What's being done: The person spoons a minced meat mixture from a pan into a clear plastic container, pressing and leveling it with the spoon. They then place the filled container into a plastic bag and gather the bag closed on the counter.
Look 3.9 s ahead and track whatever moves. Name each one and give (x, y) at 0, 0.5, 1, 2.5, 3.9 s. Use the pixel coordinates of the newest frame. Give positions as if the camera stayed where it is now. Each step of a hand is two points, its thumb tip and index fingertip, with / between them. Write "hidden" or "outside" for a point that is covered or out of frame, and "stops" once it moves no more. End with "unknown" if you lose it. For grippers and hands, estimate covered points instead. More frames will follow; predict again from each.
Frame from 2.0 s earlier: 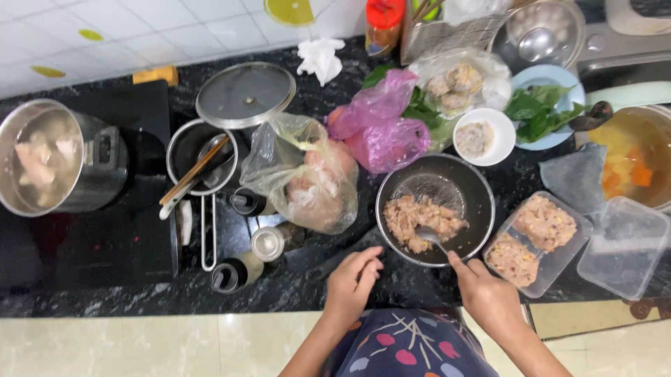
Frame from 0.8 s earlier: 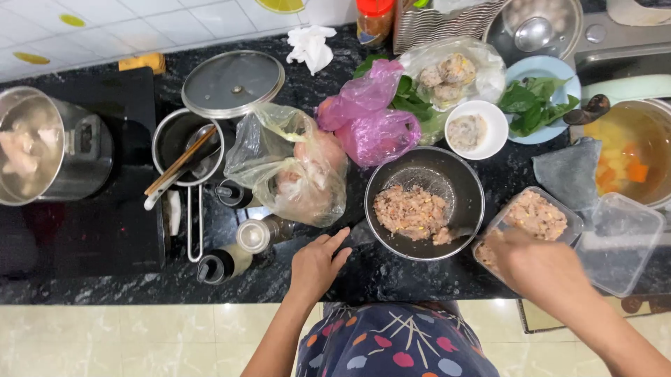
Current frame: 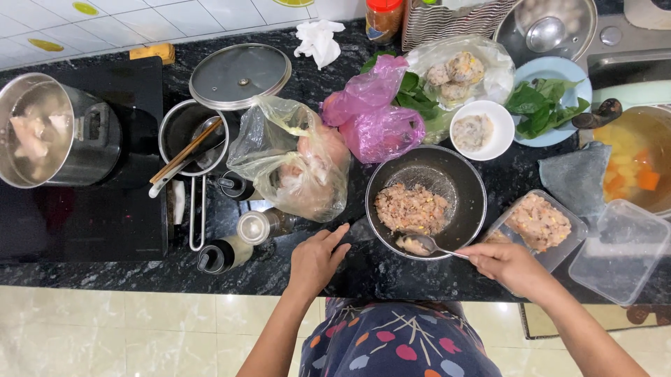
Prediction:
metal spoon: (438, 249) (454, 232) (435, 254) (428, 248) (544, 256)
left hand: (347, 246)/(345, 225) (346, 245)/(342, 225) (346, 244)/(343, 222) (350, 246)/(348, 225) (478, 264)/(484, 275)
right hand: (474, 259)/(461, 251) (489, 246)/(475, 239) (457, 278)/(440, 256) (455, 265)/(441, 256) (580, 256)/(566, 254)

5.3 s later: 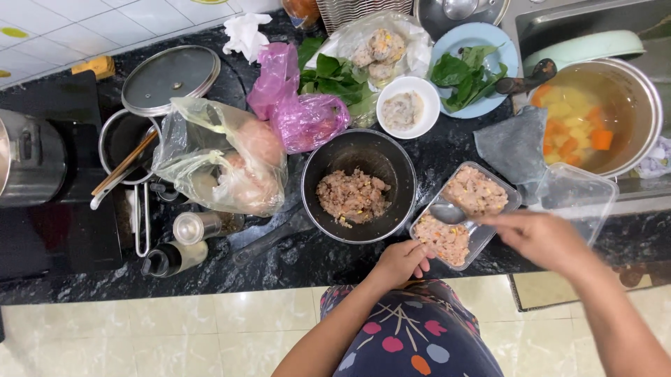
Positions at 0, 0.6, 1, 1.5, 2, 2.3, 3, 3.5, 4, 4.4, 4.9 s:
metal spoon: (468, 218) (453, 251) (465, 253) (471, 224) (516, 222) (508, 224) (489, 232) (503, 237) (490, 249) (481, 246) (469, 233)
right hand: (497, 234)/(484, 219) (482, 283)/(469, 261) (493, 282)/(485, 260) (499, 246)/(488, 228) (538, 256)/(533, 237) (536, 260)/(532, 242) (506, 260)/(505, 243) (543, 262)/(537, 246) (529, 265)/(509, 254) (508, 249)/(491, 246) (506, 243)/(492, 228)

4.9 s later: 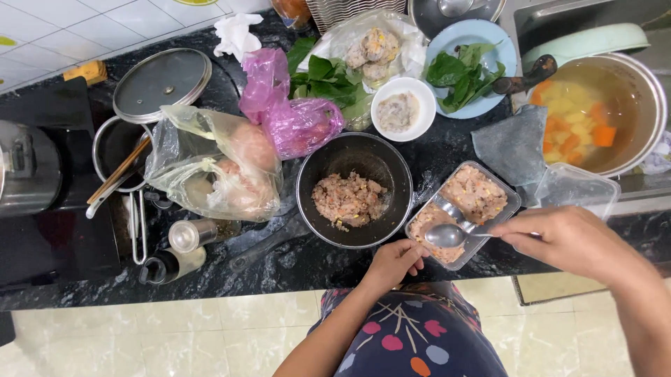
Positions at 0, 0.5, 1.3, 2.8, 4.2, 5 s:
metal spoon: (470, 236) (444, 239) (458, 236) (458, 216) (469, 217) (472, 243)
left hand: (419, 250)/(425, 257) (412, 248)/(420, 250) (412, 244)/(421, 247) (412, 240)/(404, 216) stops
right hand: (506, 246)/(493, 231) (476, 251)/(467, 241) (481, 264)/(477, 250) (480, 244)/(467, 225) (514, 242)/(495, 229) (508, 259)/(501, 252)

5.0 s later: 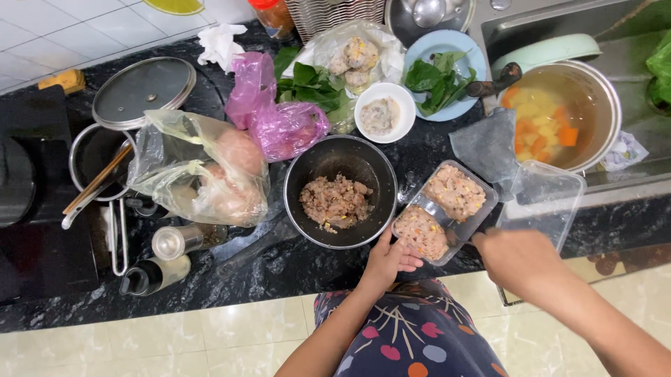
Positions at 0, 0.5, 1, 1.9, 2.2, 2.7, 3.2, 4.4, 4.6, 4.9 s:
metal spoon: (461, 240) (461, 241) (467, 259) (456, 229) (454, 221) (443, 202) (443, 203) (452, 191) (463, 199) (463, 204)
clear plastic container of minced meat: (445, 213) (443, 212) (443, 212) (443, 214) (447, 211) (444, 214) (448, 203) (451, 194) stops
left hand: (400, 240)/(394, 220) (400, 239)/(396, 218) (399, 240)/(394, 218) (397, 237)/(395, 218) (410, 246)/(393, 217) (432, 269)/(396, 239) (430, 255)/(411, 239) (428, 239)/(414, 225) stops
right hand: (496, 253)/(488, 247) (491, 275)/(476, 250) (495, 287)/(480, 262) (500, 235)/(484, 224) (488, 216)/(478, 210) (476, 202)/(464, 195) (469, 194)/(456, 190) (479, 177)/(462, 176) (485, 189)/(469, 189) (494, 191)/(475, 190)

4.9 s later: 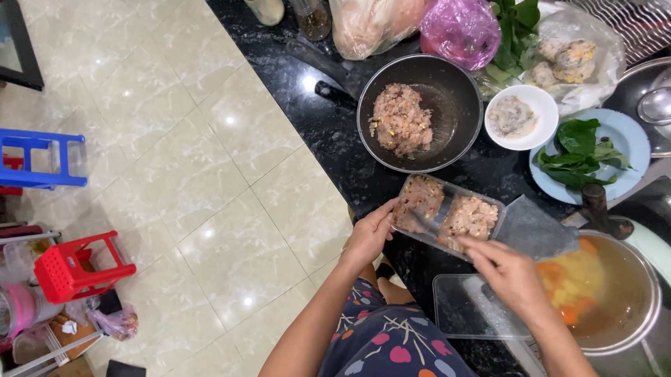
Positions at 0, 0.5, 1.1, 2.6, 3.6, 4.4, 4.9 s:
metal spoon: (440, 234) (459, 225) (444, 229) (446, 219) (451, 194) (428, 211) (418, 211)
right hand: (469, 257)/(461, 240) (470, 255)/(471, 234) (461, 260)/(459, 235) (442, 221)/(438, 221) (458, 189)/(452, 199) (428, 236)/(425, 218) (418, 241)/(412, 220)

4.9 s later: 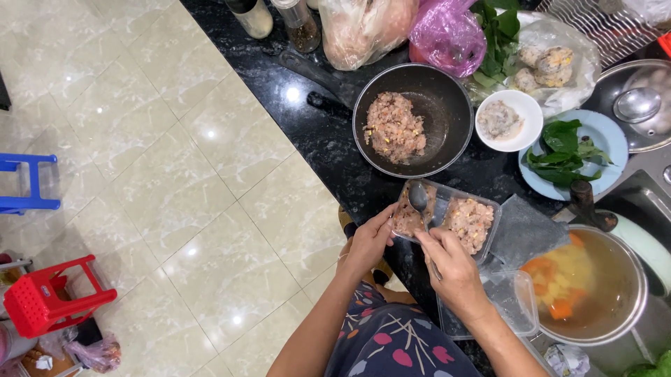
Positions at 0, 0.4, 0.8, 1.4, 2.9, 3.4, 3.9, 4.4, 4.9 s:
metal spoon: (423, 220) (423, 219) (431, 229) (421, 232) (431, 254) (442, 227) (439, 230) (453, 235) (443, 241)
right hand: (424, 250)/(418, 230) (424, 251)/(417, 232) (432, 265)/(426, 247) (426, 269)/(421, 250) (452, 274)/(442, 258) (463, 249)/(449, 240) (462, 242)/(446, 230) (488, 247)/(470, 237) (478, 247)/(465, 246)

